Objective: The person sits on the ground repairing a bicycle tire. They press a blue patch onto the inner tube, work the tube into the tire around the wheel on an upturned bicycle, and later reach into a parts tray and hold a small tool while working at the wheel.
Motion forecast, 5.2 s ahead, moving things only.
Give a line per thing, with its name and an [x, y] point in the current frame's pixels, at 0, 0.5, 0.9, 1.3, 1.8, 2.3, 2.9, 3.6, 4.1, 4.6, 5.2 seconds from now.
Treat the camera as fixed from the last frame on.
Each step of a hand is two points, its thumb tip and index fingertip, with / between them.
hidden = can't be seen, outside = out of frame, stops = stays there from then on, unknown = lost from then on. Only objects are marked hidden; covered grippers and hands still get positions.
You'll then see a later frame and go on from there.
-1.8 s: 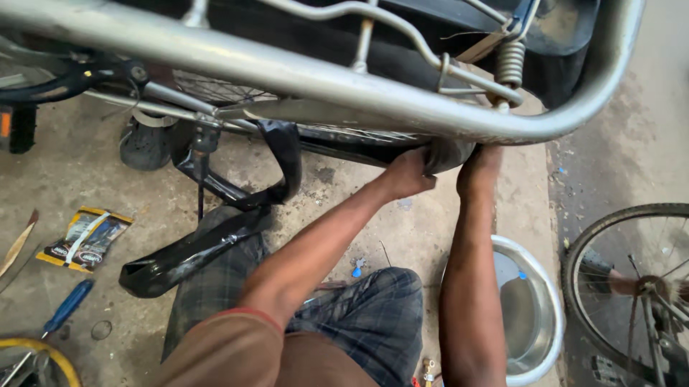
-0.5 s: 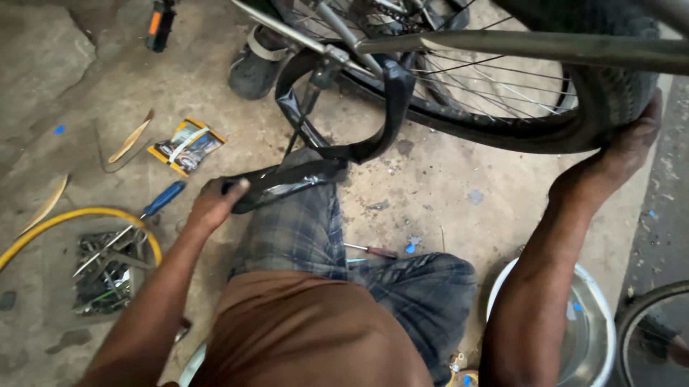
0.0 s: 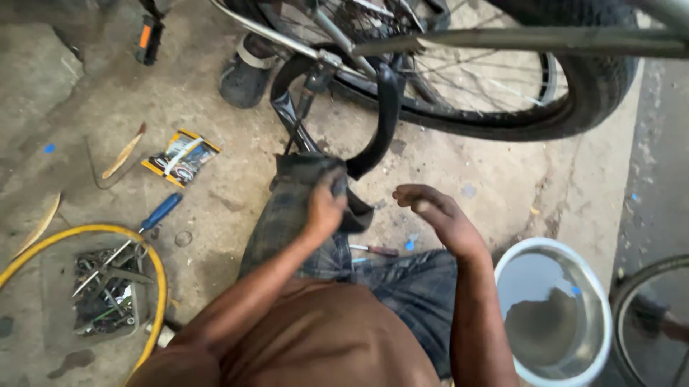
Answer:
black rubber inner tube: [328, 163] [387, 138] [418, 183] [393, 226] [458, 240] [443, 215] [479, 131] [391, 101] [385, 155] [405, 132] [407, 123]
left hand: [340, 187]/[338, 164] [430, 206]/[452, 187] [477, 303]/[523, 292] [331, 101]/[326, 75] [306, 41]/[296, 18] [292, 44]/[285, 15] [278, 48]/[256, 15] [193, 75]/[198, 74] [297, 143]/[302, 141] [438, 192]/[435, 167] [483, 159]/[474, 130]
right hand: [423, 205]/[406, 194] [457, 206]/[441, 189] [495, 305]/[539, 268] [606, 369]/[584, 352] outside [683, 243]/outside outside [589, 129]/[621, 97] [626, 182]/[621, 165] [656, 124]/[643, 106] [577, 192]/[586, 177]

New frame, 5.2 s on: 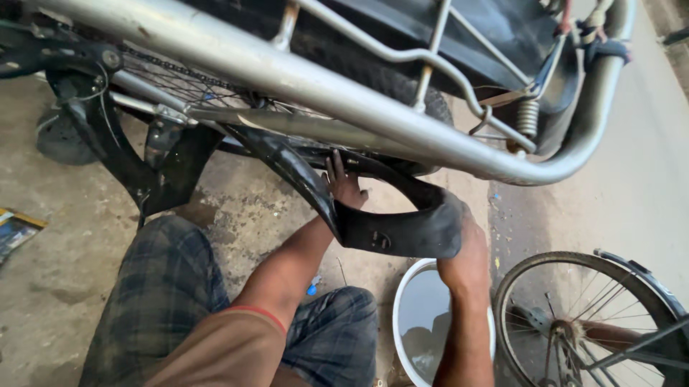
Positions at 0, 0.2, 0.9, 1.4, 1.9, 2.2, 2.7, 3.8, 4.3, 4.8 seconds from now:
black rubber inner tube: [285, 167] [281, 162] [266, 159] [276, 161] [279, 159] [268, 161] [265, 160] [266, 158] [253, 167] [254, 160]
left hand: [368, 190]/[357, 164] [348, 194]/[343, 161] [321, 188]/[326, 169] [368, 172]/[368, 149] [388, 168]/[396, 153] [387, 177]/[399, 162] [384, 171]/[386, 162] [382, 171]/[384, 159] [364, 187]/[359, 162] [381, 177]/[386, 168]
right hand: [441, 224]/[447, 207] [407, 226]/[407, 215] [366, 174]/[367, 170] [364, 222]/[376, 203] [390, 167]/[405, 160] [397, 168]/[421, 162] [402, 166]/[412, 155] [396, 161]/[405, 154] [400, 173]/[406, 159] [399, 168]/[407, 154]

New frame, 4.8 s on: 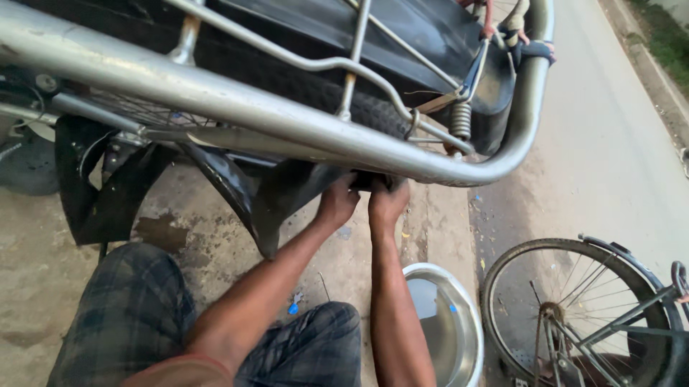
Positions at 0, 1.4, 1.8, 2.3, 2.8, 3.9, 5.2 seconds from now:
black rubber inner tube: [226, 177] [224, 188] [224, 190] [225, 187] [216, 179] [208, 198] [221, 172]
bicycle rear wheel with black tire: [231, 108] [225, 115] [225, 118] [223, 114] [224, 112] [223, 119] [202, 119]
left hand: [359, 187]/[364, 178] [353, 150]/[355, 155] [354, 150]/[356, 157] [353, 168]/[351, 164] [348, 203]/[337, 174] [352, 202]/[346, 182] [288, 237]/[283, 223]
right hand: [376, 177]/[383, 163] [376, 184]/[382, 166] [380, 185]/[381, 169] [379, 178]/[389, 162] [378, 169]/[397, 155] [377, 181]/[392, 168] [379, 188]/[414, 154]

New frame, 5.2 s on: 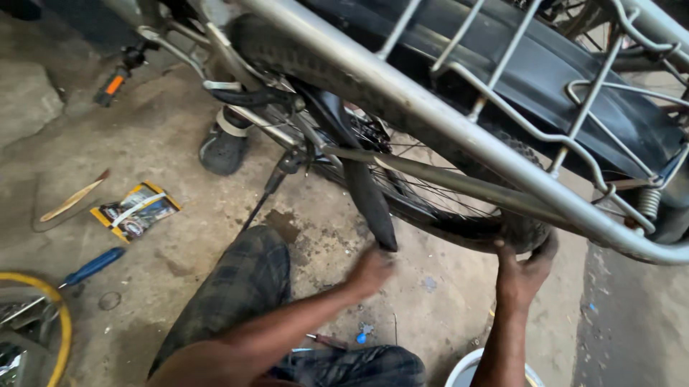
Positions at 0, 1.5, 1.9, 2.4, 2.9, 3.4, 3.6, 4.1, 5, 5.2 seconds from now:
black rubber inner tube: [364, 188] [356, 160] [359, 151] [345, 118] [340, 225] [388, 214] [375, 217] [393, 212] [381, 199] [378, 199]
bicycle rear wheel with black tire: [377, 145] [390, 140] [388, 137] [385, 133] [375, 145] [363, 152] [367, 143] [383, 141] [382, 135] [372, 130]
left hand: [398, 258]/[397, 244] [300, 133]/[298, 120] [306, 151]/[303, 134] [279, 130]/[236, 98] [471, 277]/[467, 223] [476, 258]/[481, 223] [446, 259]/[429, 220] [492, 251]/[496, 215] [453, 257]/[456, 221] [476, 246]/[471, 215]
right hand: [499, 241]/[546, 220] [488, 242]/[511, 225] [486, 242]/[509, 224] [497, 237]/[520, 218] [496, 245]/[540, 223] [478, 242]/[525, 226] [481, 235]/[516, 220] [472, 217]/[540, 192] [487, 226]/[535, 216] [498, 225]/[523, 220]

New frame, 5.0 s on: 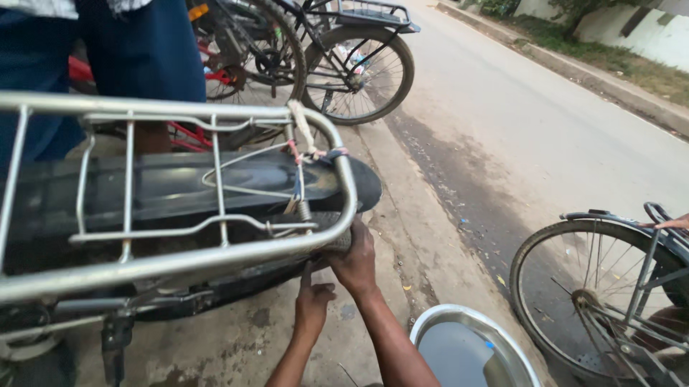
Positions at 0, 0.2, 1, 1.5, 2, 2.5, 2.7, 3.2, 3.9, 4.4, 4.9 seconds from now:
black rubber inner tube: [237, 290] [234, 293] [219, 298] [199, 308] [154, 325] [210, 306] [229, 298] [211, 301] [209, 307] [204, 305] [228, 293]
bicycle rear wheel with black tire: [178, 247] [173, 245] [191, 245] [203, 235] [221, 226] [196, 232] [206, 228] [184, 240] [180, 242] [177, 241] [198, 230]
left hand: [328, 286]/[311, 256] [337, 263]/[317, 242] [274, 270]/[265, 252] [239, 199]/[244, 201] [212, 273]/[217, 256] [98, 201]/[117, 200] [102, 190]/[127, 193] [88, 233]/[113, 196] [125, 215]/[136, 200] [128, 226]/[134, 209] [115, 249]/[112, 226]
right hand: [322, 248]/[344, 217] [326, 243]/[336, 227] [335, 215]/[327, 195] [327, 216]/[328, 193] [342, 200]/[337, 190] [338, 208]/[333, 192] [341, 202]/[338, 194] [268, 217]/[273, 196] [233, 209]/[228, 194] [208, 196]/[239, 199] [302, 218]/[317, 209]

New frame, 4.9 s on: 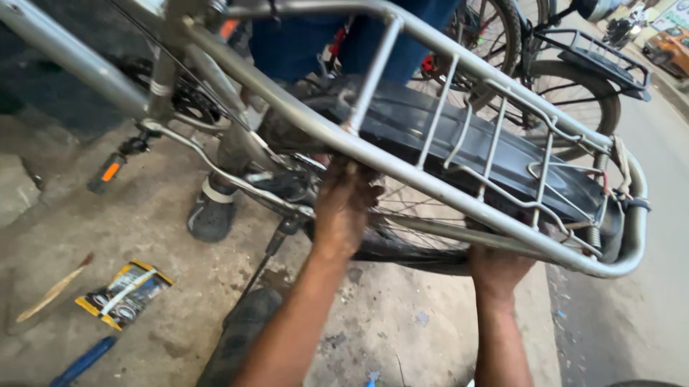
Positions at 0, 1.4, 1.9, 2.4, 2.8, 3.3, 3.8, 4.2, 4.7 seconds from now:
black rubber inner tube: [388, 249] [353, 277] [347, 276] [353, 275] [372, 274] [376, 278] [380, 281] [404, 269] [428, 270]
bicycle rear wheel with black tire: [393, 188] [366, 189] [371, 191] [362, 197] [361, 192] [341, 187] [336, 188] [347, 185] [351, 186]
left hand: [351, 172]/[351, 153] [480, 261]/[488, 243] [433, 294]/[417, 262] [441, 287]/[447, 252] [453, 266]/[462, 248] [466, 243]/[448, 219] [442, 291]/[430, 257] [468, 270]/[467, 242] [431, 250]/[435, 239]
right hand: [468, 225]/[485, 225] [467, 227]/[497, 217] [502, 229]/[510, 222] [470, 264]/[496, 248] [469, 247]/[504, 240] [476, 252]/[478, 241] [472, 256]/[497, 243] [452, 248]/[478, 225] [470, 240]/[502, 232]

